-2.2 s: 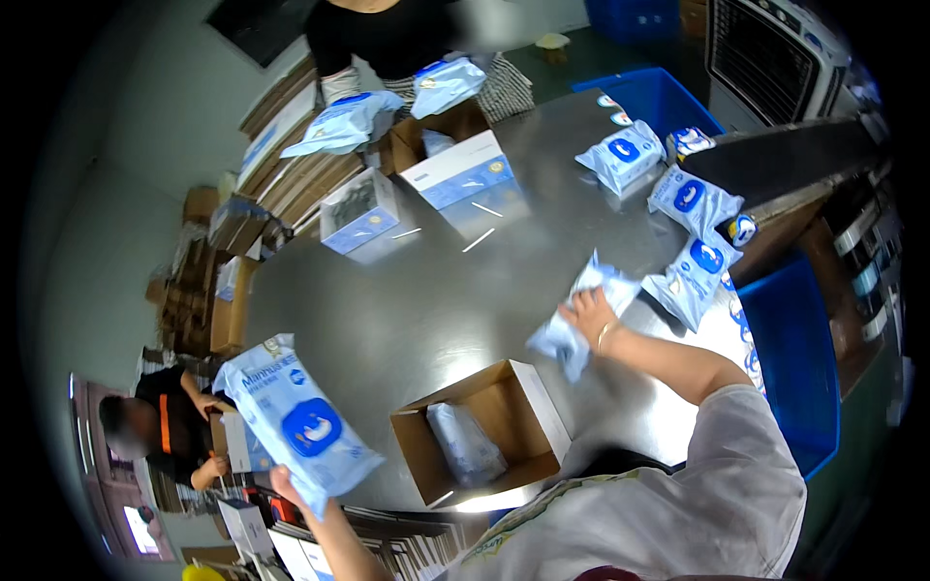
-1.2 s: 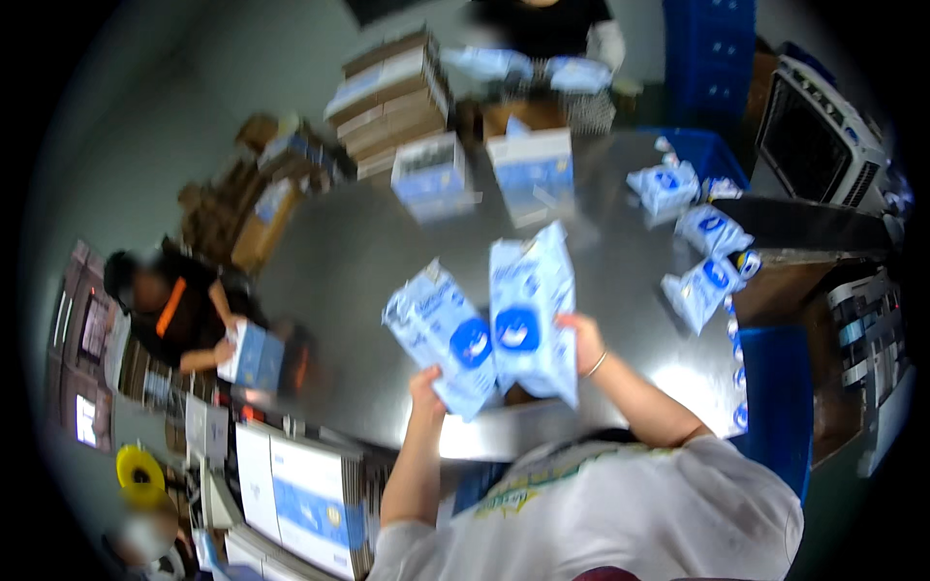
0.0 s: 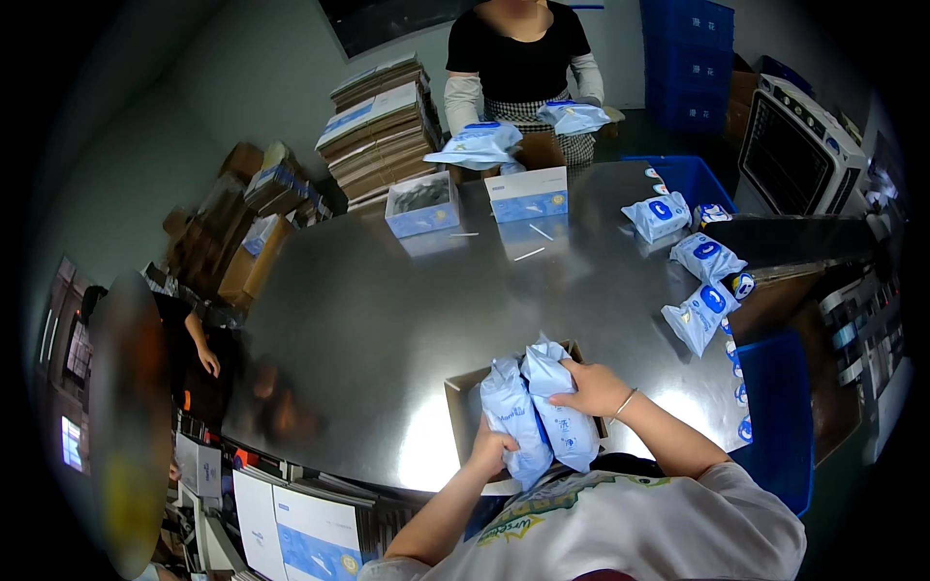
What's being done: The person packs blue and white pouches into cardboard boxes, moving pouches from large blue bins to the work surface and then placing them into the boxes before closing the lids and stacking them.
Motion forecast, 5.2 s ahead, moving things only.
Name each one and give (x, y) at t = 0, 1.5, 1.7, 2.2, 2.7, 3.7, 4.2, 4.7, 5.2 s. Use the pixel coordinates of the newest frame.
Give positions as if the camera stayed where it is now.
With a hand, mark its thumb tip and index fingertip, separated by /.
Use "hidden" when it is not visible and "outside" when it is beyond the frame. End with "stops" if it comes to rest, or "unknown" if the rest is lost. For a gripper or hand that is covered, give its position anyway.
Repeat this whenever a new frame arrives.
blue and white wipes pouch: (513, 421) (528, 433) (536, 436) (540, 414) (530, 410) (615, 418) (717, 418) (536, 460) (443, 376)
blue and white wipes pouch: (559, 405) (575, 433) (569, 444) (585, 408) (585, 408) (585, 408) (585, 408) (574, 413) (474, 372)
white and blue cardboard box: (516, 407) (516, 407) (516, 407) (516, 407) (516, 407) (516, 407) (516, 407) (542, 426) (441, 387)
blue and white wipes pouch: hidden (619, 310) (619, 310) (619, 310) (606, 324) (879, 441) hidden hidden hidden
left hand: (513, 441)/(505, 401) (509, 431)/(515, 418) (534, 403)/(524, 400) (568, 441)/(547, 403) (567, 438)/(541, 405) (549, 412)/(546, 385) (778, 490)/(777, 487) unknown
right hand: (553, 402)/(562, 370) (574, 413)/(573, 411) (559, 403)/(558, 402) (621, 326)/(623, 321) (627, 342)/(631, 335) (867, 464)/(868, 473) (804, 389)/(807, 383) (598, 405)/(598, 399) (491, 347)/(486, 352)

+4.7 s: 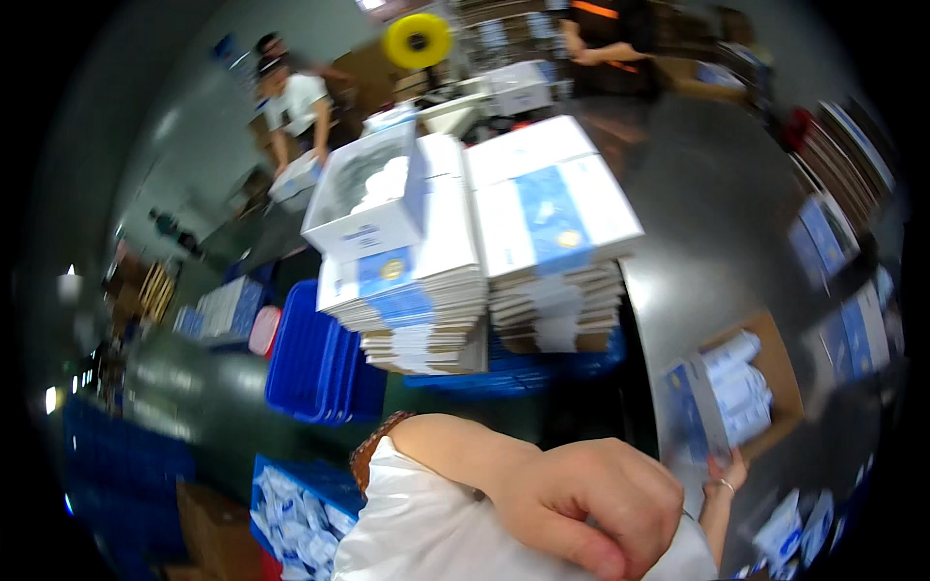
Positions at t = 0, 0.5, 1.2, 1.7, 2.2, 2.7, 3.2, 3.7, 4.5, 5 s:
blue and white wipes pouch: (737, 389) (745, 290) (745, 290) (745, 290) (745, 290) (749, 290) (748, 294) (750, 289) (676, 111) hidden
blue and white wipes pouch: (747, 420) (758, 317) (758, 317) (758, 317) (758, 317) (762, 318) (759, 318) (758, 316) hidden hidden
white and blue cardboard box: (737, 392) (740, 290) (740, 290) (740, 290) (740, 290) (750, 283) (748, 290) (751, 283) (689, 124) (689, 124)
white and blue cardboard box: (549, 200) (549, 200) (549, 200) (549, 200) (549, 200) (549, 200) (549, 200) (549, 200) (592, 208) (773, 382)
left hand: outside/(625, 574) (402, 201)/(389, 199) (342, 178)/(345, 177) (325, 172)/(331, 169) (313, 174)/(319, 170) (604, 132)/(604, 117) (756, 252)/(740, 245) (433, 121)/(426, 127) (449, 223)/(445, 195) (738, 276)/(712, 265)
right hand: (738, 446)/(737, 446) (760, 332)/(751, 329) (755, 339)/(751, 339) (753, 336)/(756, 339) (751, 338)/(757, 340) (739, 359)/(757, 349) (732, 451)/(743, 441) (763, 328)/(756, 342) (676, 229)/(677, 226) (777, 497)/(783, 488)

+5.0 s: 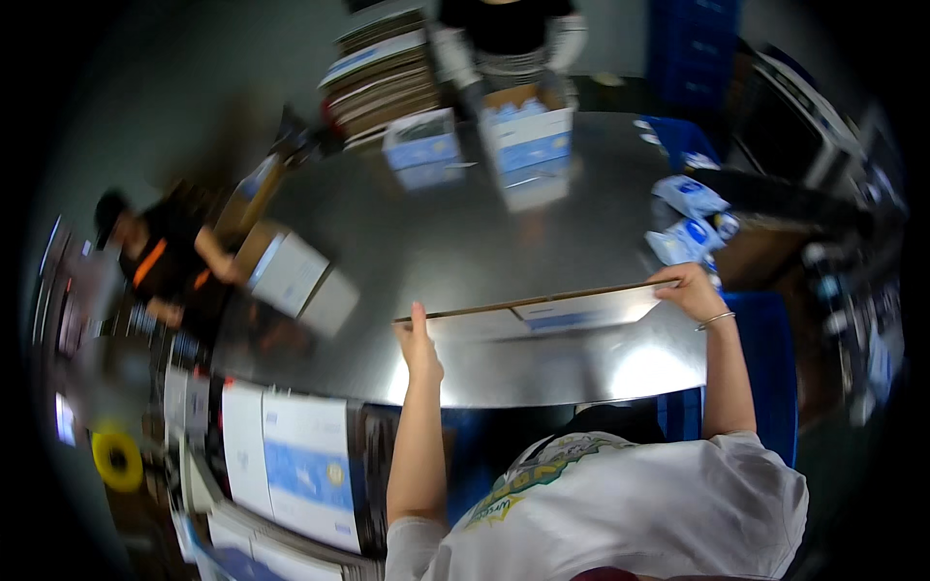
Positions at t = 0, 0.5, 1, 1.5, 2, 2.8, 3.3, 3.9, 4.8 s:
white and blue cardboard box: (538, 312) (587, 282) (584, 307) (570, 314) (571, 280) (504, 285) (524, 281) (484, 285) (501, 281)
blue and white wipes pouch: (683, 243) (683, 243) (683, 243) (683, 243) (683, 243) (613, 209) (491, 300) (497, 282) (476, 294)
left hand: (419, 304)/(402, 317) (527, 299)/(480, 255) (576, 395)/(546, 317) (531, 342)/(493, 326) (574, 309)/(564, 292) (576, 312)/(569, 310) (596, 306)/(593, 299) (456, 254)/(452, 248) (502, 217)/(488, 198)
right hand: (658, 295)/(650, 287) (644, 311)/(638, 269) (664, 346)/(640, 355) (594, 333)/(582, 283) (628, 330)/(625, 309) (648, 243)/(617, 197) (489, 295)/(493, 296) (520, 296)/(518, 316) (601, 446)/(609, 443)

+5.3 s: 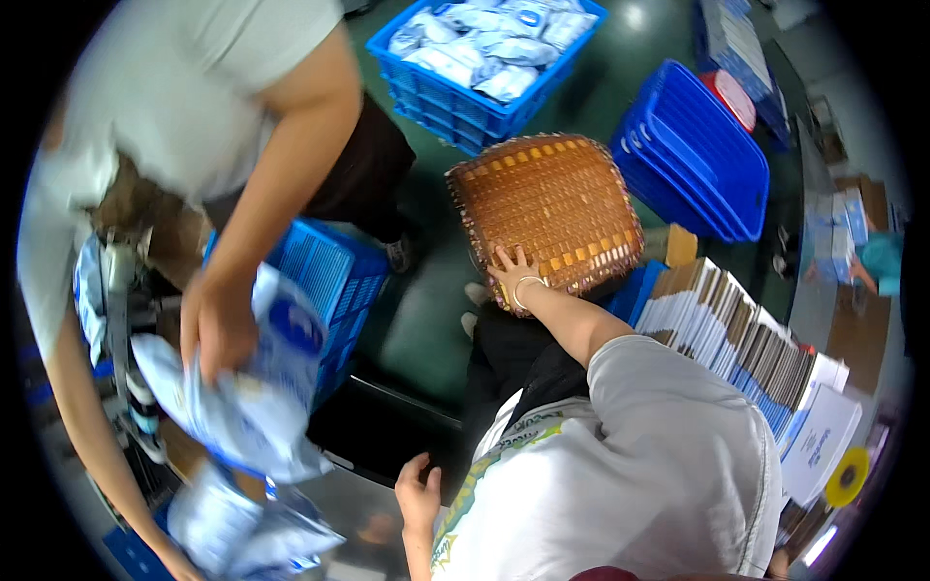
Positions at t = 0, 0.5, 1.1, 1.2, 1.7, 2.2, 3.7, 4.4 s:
stool with woven bamboo cushion: (546, 218) (622, 175) (659, 162) stops
bunch of blue and white pouches: hidden hidden hidden (445, 75) (445, 75) (455, 79) (389, 537) hidden
left hand: (434, 472)/(422, 458) (423, 445)/(410, 431) (445, 251)/(433, 243) (441, 194)/(430, 188) (441, 61)/(429, 47) (468, 57)/(454, 64) outside (516, 64)/(509, 63)
right hand: (515, 305)/(492, 267) (596, 254)/(604, 226) (585, 214)/(582, 196) (563, 149)/(560, 123) (510, 64)/(502, 46) (505, 55)/(509, 58) (454, 475)/(441, 476) (575, 25)/(583, 19)

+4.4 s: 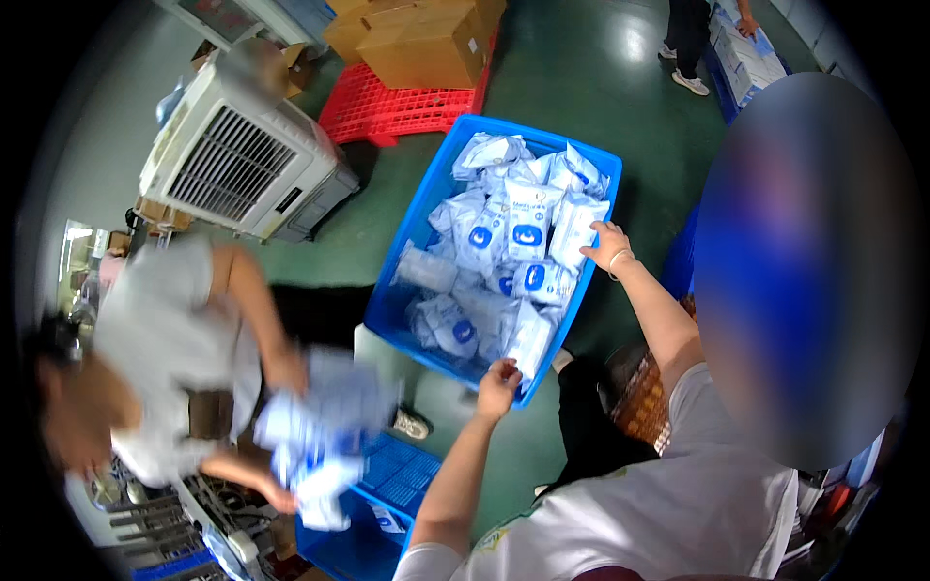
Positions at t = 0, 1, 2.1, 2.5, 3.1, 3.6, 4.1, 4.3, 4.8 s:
bunch of blue and white pouches: (474, 229) (482, 221) outside outside hidden hidden hidden hidden hidden
bunch of blue and white pouches: (552, 225) (553, 231) (409, 504) outside hidden hidden hidden hidden hidden
bunch of blue and white pouches: hidden hidden hidden hidden hidden (543, 273) (537, 282) (537, 286) (552, 252)
left hand: (519, 374)/(513, 365) (462, 219)/(443, 226) outside outside (444, 535)/(436, 528) (514, 343)/(498, 321) (526, 317)/(511, 320) (526, 319)/(513, 325) (535, 311)/(526, 318)
right hand: (586, 250)/(596, 227) (561, 209)/(568, 210) (420, 479)/(427, 468) outside (527, 379)/(527, 367) (576, 281)/(574, 273) (562, 284)/(561, 277) (557, 275)/(556, 268) (559, 236)/(576, 239)

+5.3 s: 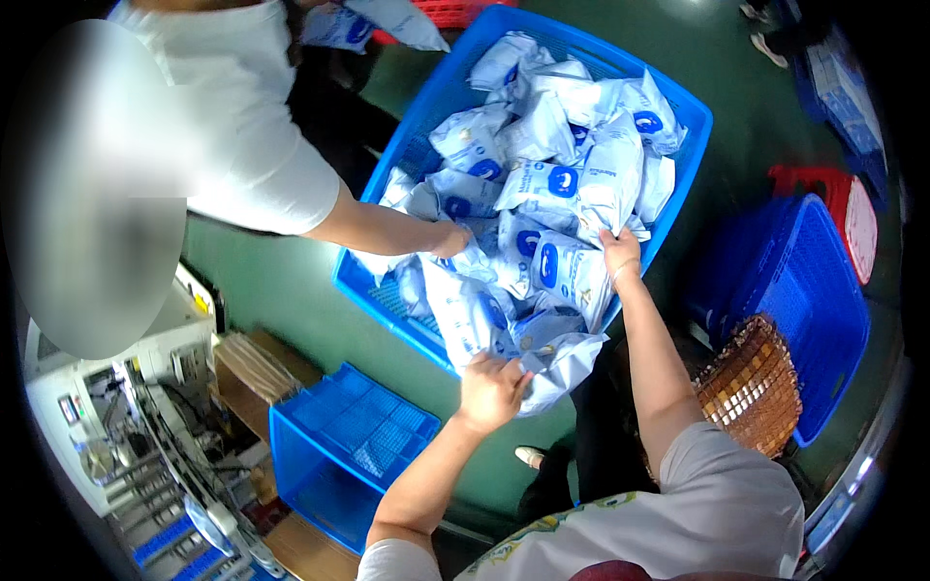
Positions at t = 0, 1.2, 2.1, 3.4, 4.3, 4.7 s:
bunch of blue and white pouches: (509, 337) outside hidden hidden hidden hidden
bunch of blue and white pouches: (593, 235) outside hidden hidden hidden hidden
bunch of blue and white pouches: hidden hidden (412, 359) (438, 275) (448, 283) (445, 280)
bunch of blue and white pouches: hidden hidden hidden (567, 171) (553, 210) (593, 236)
left hand: (529, 374)/(514, 379) outside (452, 546)/(442, 536) (430, 294)/(423, 309) (455, 310)/(445, 317) (437, 299)/(436, 304)
right hand: (601, 230)/(603, 228) outside (620, 424)/(622, 411) (556, 135)/(561, 132) (603, 240)/(595, 239) (644, 272)/(633, 270)

